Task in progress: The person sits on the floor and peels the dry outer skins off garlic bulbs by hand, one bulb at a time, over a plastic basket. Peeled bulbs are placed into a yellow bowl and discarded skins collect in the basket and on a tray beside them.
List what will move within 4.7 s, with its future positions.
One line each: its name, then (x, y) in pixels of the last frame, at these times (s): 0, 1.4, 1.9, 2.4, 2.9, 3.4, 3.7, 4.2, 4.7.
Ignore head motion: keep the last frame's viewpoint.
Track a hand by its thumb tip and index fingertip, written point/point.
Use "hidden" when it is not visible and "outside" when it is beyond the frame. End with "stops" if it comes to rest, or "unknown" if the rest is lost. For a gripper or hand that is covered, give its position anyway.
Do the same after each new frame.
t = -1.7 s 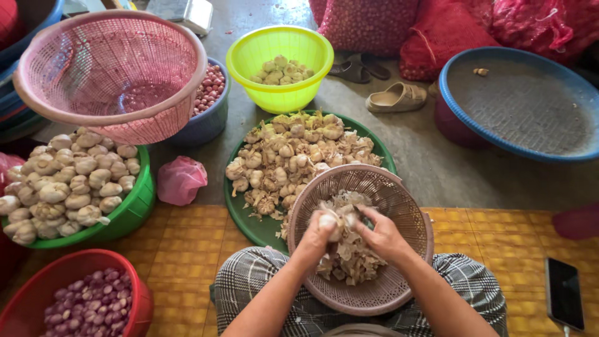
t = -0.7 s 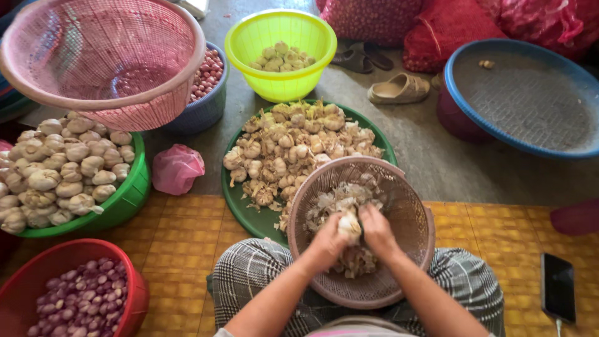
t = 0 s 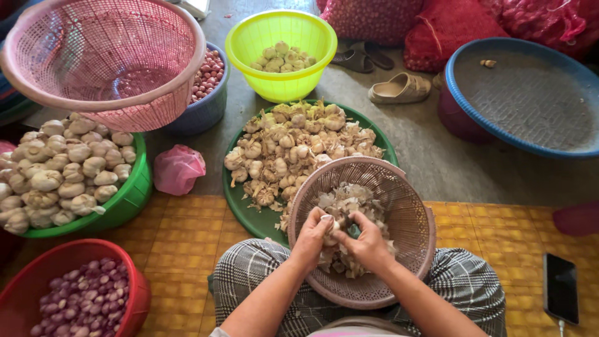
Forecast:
garlic bulb: (330, 226) (342, 229) (347, 229) (350, 230) (347, 230) (337, 221) (338, 222) (333, 224) (342, 228)
small green-handled knife: (354, 229) (362, 224) (367, 232) (368, 229) (370, 229) (371, 231) hidden hidden hidden
left hand: (330, 216)/(329, 221) (353, 241)/(335, 214) (354, 245)/(345, 221) (351, 242)/(344, 217) (345, 238)/(346, 218) (340, 230)/(336, 208) (346, 235)/(339, 211) (345, 233)/(330, 218) (350, 241)/(344, 218)
right hand: (334, 233)/(339, 223) (350, 231)/(350, 214) (359, 216)/(350, 213) (359, 214)/(351, 215) (360, 215)/(354, 215) (366, 217)/(355, 208) (367, 235)/(353, 209) (352, 228)/(347, 215) (362, 230)/(361, 216)

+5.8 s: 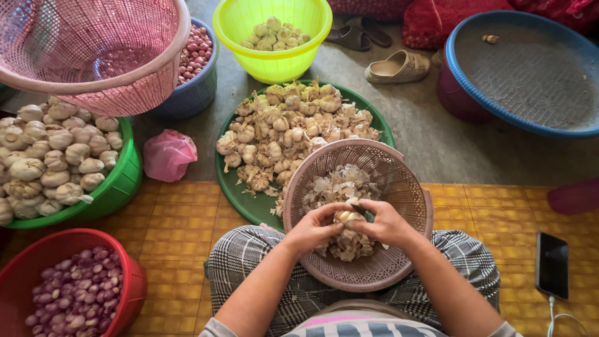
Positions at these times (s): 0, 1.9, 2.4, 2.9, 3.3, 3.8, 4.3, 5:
garlic bulb: (348, 218) (329, 223) (328, 213) (333, 216) (338, 218) (331, 215) (328, 213) (333, 192)
small green-handled knife: (368, 216) (367, 206) (475, 126) (352, 202) (355, 199) (352, 212) (352, 208) (352, 201)
garlic clove: hidden hidden (447, 101) (491, 39) stops
left hand: (341, 227)/(350, 206) (328, 205)/(334, 210) (323, 201)/(330, 204) (329, 200)/(337, 206) (329, 200)/(338, 204) (326, 199)/(336, 202) (314, 193)/(329, 205) (316, 182)/(332, 179)
right hand: (352, 225)/(347, 214) (352, 211)/(357, 187) (460, 112)/(473, 99) (340, 207)/(339, 198) (344, 203)/(343, 195) (341, 212)/(341, 203) (342, 210)/(338, 201) (335, 206)/(335, 184)

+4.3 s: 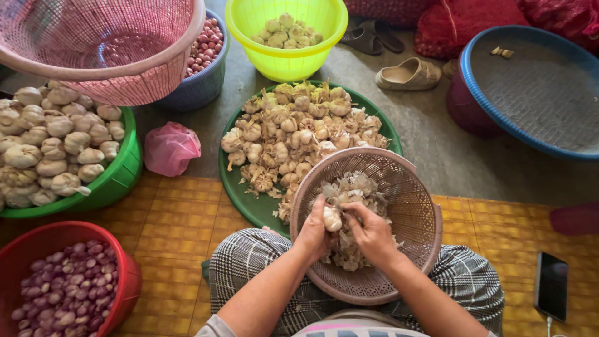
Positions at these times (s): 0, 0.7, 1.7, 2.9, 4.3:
garlic bulb: (332, 218) (340, 198) hidden hidden hidden
small green-handled knife: (359, 216) (360, 209) (367, 183) (353, 213) hidden
left hand: (319, 197)/(334, 210) (324, 187)/(338, 184) (292, 141)/(294, 137) (283, 136)/(271, 132) (325, 191)/(340, 192)
right hand: (348, 217)/(344, 207) (342, 213)/(344, 191) (354, 189)/(349, 179) (343, 220)/(339, 214) (371, 197)/(373, 178)

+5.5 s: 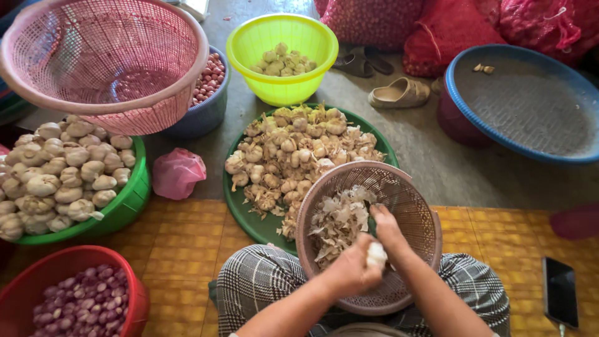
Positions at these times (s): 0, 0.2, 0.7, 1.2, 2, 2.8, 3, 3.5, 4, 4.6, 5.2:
white garlic bulb: (375, 256) (351, 224) (340, 228) (348, 233) (345, 240) (355, 231) (357, 233) (353, 232) (346, 218) (347, 221) (342, 221)
small green-handled knife: (372, 225) (381, 236) (374, 219) (371, 219) (369, 230) hidden hidden hidden (381, 240) hidden hidden
left hand: (371, 256)/(368, 237) (353, 228)/(354, 210) (337, 216)/(339, 219) (340, 221)/(346, 219) (340, 218)/(345, 218) (358, 245)/(350, 223) (359, 247)/(351, 223) (361, 246)/(346, 218) (348, 228)/(341, 209) (347, 225)/(339, 209) (353, 234)/(340, 215)
right hand: (370, 206)/(364, 204) (372, 211)/(371, 196) (357, 221)/(369, 194) (360, 223)/(361, 204) (354, 232)/(350, 217) (360, 225)/(359, 218) (360, 219)/(356, 215) (356, 221)/(356, 215) (374, 218)/(375, 198) (366, 221)/(361, 213) (358, 229)/(353, 218)

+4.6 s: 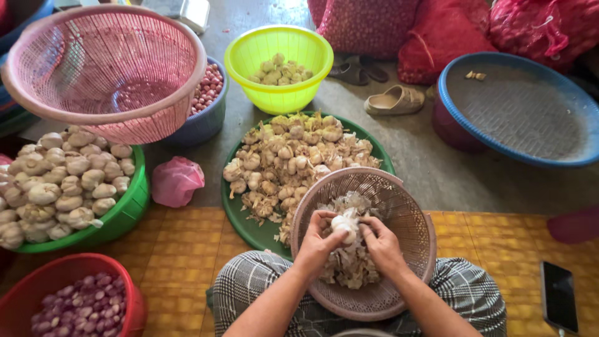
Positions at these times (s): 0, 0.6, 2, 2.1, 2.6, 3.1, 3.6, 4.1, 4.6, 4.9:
left hand: (343, 231)/(335, 215) (350, 240)/(337, 221) (336, 225)/(336, 217) (337, 226)/(335, 217) (345, 233)/(335, 217) (344, 237)/(330, 226) (344, 242)/(334, 222) (346, 243)/(332, 220) (350, 247)/(337, 221) (348, 247)/(336, 222)
right hand: (363, 227)/(358, 219) (354, 235)/(350, 224) (372, 227)/(364, 214) (364, 233)/(357, 218) (360, 236)/(352, 223) (351, 236)/(348, 231) (370, 227)/(373, 213) (356, 239)/(350, 221) (359, 239)/(351, 223) (366, 232)/(358, 219)

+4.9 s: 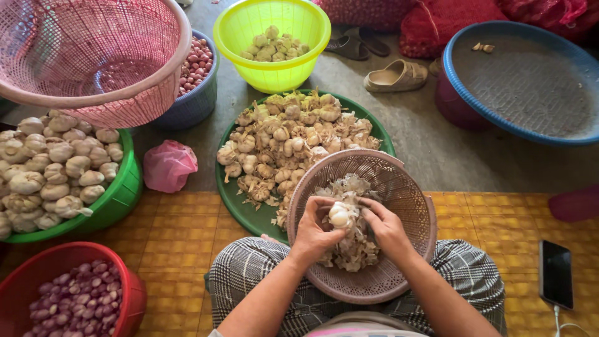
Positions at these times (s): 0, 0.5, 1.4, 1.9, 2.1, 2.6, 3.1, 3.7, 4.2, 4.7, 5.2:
loose-skinned garlic bulb: hidden hidden hidden hidden hidden hidden (326, 173) (352, 206) (336, 205) stops
small green-handled knife: hidden hidden hidden (331, 155) (350, 161) (354, 176) (348, 184) (374, 228) (369, 213) (377, 220) (371, 213)
brownish-pink plastic basket of garlic skins: (361, 226) (361, 226) (361, 226) (352, 216) (357, 216) (365, 217) (362, 224) stops
left hand: (346, 230)/(334, 205) (342, 218)/(328, 205) (300, 179)/(299, 186) (287, 146)/(284, 148) (296, 144)/(293, 134) (290, 131)/(290, 123) (309, 165)/(312, 158) (338, 196)/(341, 197) (343, 206)/(337, 194) (341, 208)/(339, 191) (345, 211)/(341, 198)
right hand: (365, 214)/(356, 201) (356, 218)/(347, 204) (330, 185)/(329, 183) (316, 154)/(311, 143) (339, 162)/(334, 149) (342, 179)/(336, 168) (329, 192)/(333, 162) (359, 217)/(353, 187) (350, 209)/(351, 200) (364, 205)/(360, 197) (357, 212)/(359, 204)

